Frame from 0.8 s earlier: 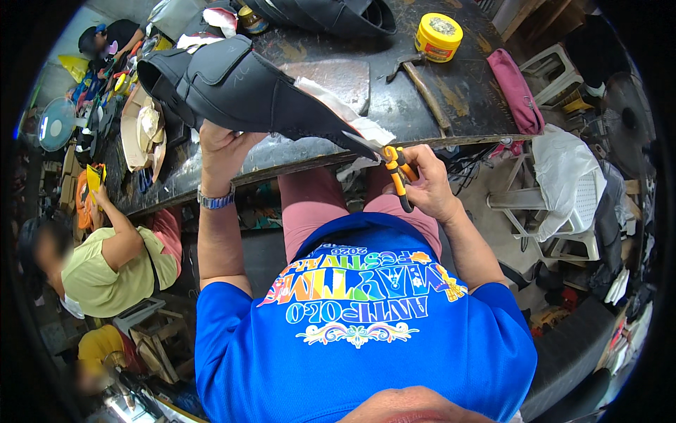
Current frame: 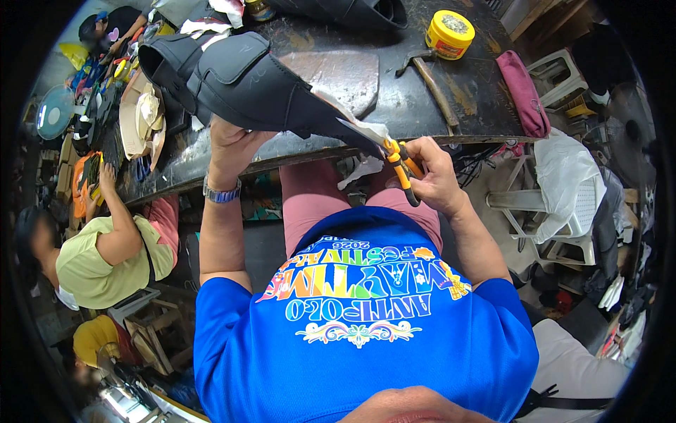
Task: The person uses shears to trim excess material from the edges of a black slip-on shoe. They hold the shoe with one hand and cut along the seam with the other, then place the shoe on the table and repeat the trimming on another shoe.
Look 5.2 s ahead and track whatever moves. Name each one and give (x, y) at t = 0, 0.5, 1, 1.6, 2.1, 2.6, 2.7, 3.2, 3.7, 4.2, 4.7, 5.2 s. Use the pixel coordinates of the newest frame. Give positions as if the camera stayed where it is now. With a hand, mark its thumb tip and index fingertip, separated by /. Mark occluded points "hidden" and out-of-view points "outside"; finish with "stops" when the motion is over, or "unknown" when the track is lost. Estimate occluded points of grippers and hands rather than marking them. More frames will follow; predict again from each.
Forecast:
black slip-on shoe upper: (266, 93) (278, 100) (289, 105) (291, 110) (294, 94) (293, 97) (294, 99) (298, 90) (309, 59) outside outside outside
yellow and black handled shears: (391, 151) (386, 145) (380, 146) (376, 156) (469, 110) (474, 86) (474, 85) (470, 84) (462, 83) (442, 80) stops
left hand: (279, 127)/(273, 112) (291, 136)/(288, 121) (301, 144)/(302, 124) (306, 145)/(310, 124) (298, 89)/(309, 76) (294, 101)/(308, 75) (289, 105)/(298, 79) (283, 122)/(254, 100) (235, 126)/(225, 112) (256, 123)/(256, 115) (271, 123)/(270, 118) (181, 78)/(168, 75)
right hand: (392, 183)/(404, 155) (391, 179)/(405, 154) (387, 185)/(398, 152) (384, 185)/(394, 169) (472, 129)/(490, 135) (490, 103)/(494, 99) (491, 101)/(495, 96) (401, 58)/(372, 34) (387, 33)/(376, 21) (422, 38)/(421, 28) (418, 25)/(409, 20) (394, 71)/(391, 51)

